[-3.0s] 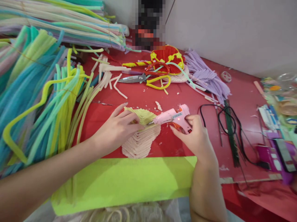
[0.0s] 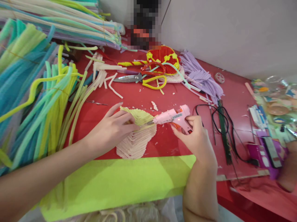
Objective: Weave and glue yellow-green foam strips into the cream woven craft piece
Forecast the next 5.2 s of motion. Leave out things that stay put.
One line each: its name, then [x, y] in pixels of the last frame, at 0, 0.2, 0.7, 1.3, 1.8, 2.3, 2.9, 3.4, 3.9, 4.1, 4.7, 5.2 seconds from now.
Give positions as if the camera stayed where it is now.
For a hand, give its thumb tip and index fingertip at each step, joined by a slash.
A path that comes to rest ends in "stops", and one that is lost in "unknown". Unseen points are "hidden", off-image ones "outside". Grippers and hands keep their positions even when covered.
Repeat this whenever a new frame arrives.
pink hot glue gun: [175, 117] [176, 117] [179, 116] [180, 115] [180, 116] [184, 114] [182, 115] [181, 115] [175, 101] [138, 98] [133, 103] [135, 103]
yellow-green fuzzy strip: [150, 126] [150, 126] [150, 126] [150, 126] [151, 125] [152, 124] [151, 125] [152, 124] [161, 117] stops
left hand: [128, 126]/[138, 130] [128, 126]/[138, 131] [128, 127]/[137, 131] [128, 127]/[137, 131] [131, 127]/[137, 131] [131, 127]/[138, 131] [130, 127]/[138, 130] [132, 127]/[138, 129] [138, 129]/[145, 123] [144, 114]/[140, 126] [139, 114]/[135, 125] [141, 114]/[136, 124]
right hand: [173, 128]/[184, 121] [177, 127]/[183, 121] [182, 126]/[187, 120] [181, 126]/[187, 120] [182, 126]/[189, 121] [180, 125]/[192, 119] [181, 126]/[190, 121] [179, 125]/[190, 120] [168, 122]/[176, 116] [150, 121]/[149, 115] [148, 43]/[146, 47] [138, 51]/[142, 48]

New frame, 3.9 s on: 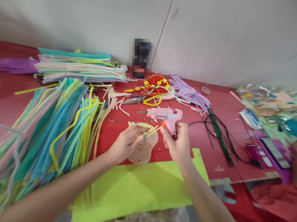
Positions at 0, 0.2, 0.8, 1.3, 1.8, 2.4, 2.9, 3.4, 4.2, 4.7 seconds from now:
pink hot glue gun: [166, 115] [142, 116] [139, 119] [140, 119] [140, 119] [140, 120] [140, 122] [140, 122] [140, 122] [138, 120]
long translucent glue stick: hidden hidden hidden hidden [146, 51] [290, 74] [218, 123] [200, 119] [203, 122] [200, 122]
left hand: [144, 136]/[149, 132] [147, 125]/[145, 134] [144, 126]/[141, 134] [145, 126]/[142, 134] [145, 126]/[143, 134] [144, 128]/[142, 134] [146, 129]/[142, 135] unknown
right hand: [164, 130]/[169, 125] [152, 129]/[150, 126] [144, 77]/[144, 79] [138, 81]/[140, 79] [151, 60]/[152, 56] [211, 89]/[206, 91] [188, 109]/[183, 113] [184, 115]/[179, 120] [183, 117]/[179, 120] [180, 118]/[176, 120]

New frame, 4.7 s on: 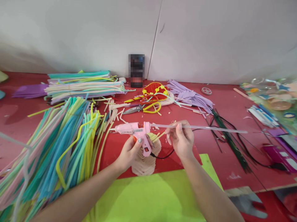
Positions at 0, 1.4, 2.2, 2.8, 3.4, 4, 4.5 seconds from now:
pink hot glue gun: [137, 131] [137, 137] [142, 138] [142, 136] [143, 137] [143, 136] [162, 126]
long translucent glue stick: [200, 128] [202, 135] [204, 129] [212, 140] [215, 134] [192, 132] [196, 137]
left hand: [142, 138]/[147, 143] [145, 145]/[143, 154] [147, 147]/[144, 157] [147, 145]/[143, 155] [147, 146]/[141, 154] [146, 145]/[140, 155] [148, 148]/[151, 145]
right hand: [178, 125]/[175, 128] [172, 131]/[171, 131] [175, 131]/[173, 132] [175, 131]/[172, 131] [176, 133]/[174, 133] [165, 137]/[160, 130] [165, 132]/[162, 127]

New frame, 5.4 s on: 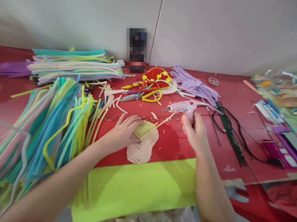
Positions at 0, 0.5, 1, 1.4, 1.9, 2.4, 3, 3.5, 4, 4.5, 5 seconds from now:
pink hot glue gun: [185, 109] [170, 117] [163, 121] [163, 121] [165, 120] [170, 119] [174, 118] [192, 109] [188, 111] stops
long translucent glue stick: [210, 107] [196, 99] [198, 95] [198, 96] [203, 95] [209, 94] [215, 96] [218, 112] [226, 125] [218, 122] [218, 122]
yellow-green fuzzy strip: [158, 126] [149, 128] [143, 131] [143, 132] [144, 131] [147, 129] [150, 125] [155, 123] stops
left hand: [139, 139]/[143, 124] [139, 136]/[141, 123] [138, 134]/[139, 121] [138, 135]/[140, 123] [137, 134]/[139, 123] [138, 135]/[140, 123] [138, 136]/[140, 124] [139, 136]/[141, 124] [139, 136]/[140, 129] stops
right hand: [181, 119]/[185, 117] [167, 127]/[176, 119] [164, 128]/[169, 122] [165, 128]/[169, 122] [168, 128]/[172, 123] [172, 127]/[175, 121] [176, 126]/[180, 120] [185, 118]/[195, 115] [184, 115]/[187, 114] [163, 122]/[158, 120] [162, 122]/[158, 121]

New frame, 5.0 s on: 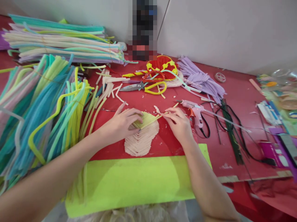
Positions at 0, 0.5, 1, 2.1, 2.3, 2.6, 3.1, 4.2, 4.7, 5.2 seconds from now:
right hand: [166, 116]/[162, 115] [159, 132]/[154, 119] [151, 141]/[148, 125] stops

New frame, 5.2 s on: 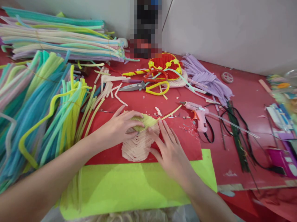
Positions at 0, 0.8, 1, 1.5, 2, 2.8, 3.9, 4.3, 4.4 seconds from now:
right hand: [151, 147]/[149, 129] [151, 143]/[151, 123] stops

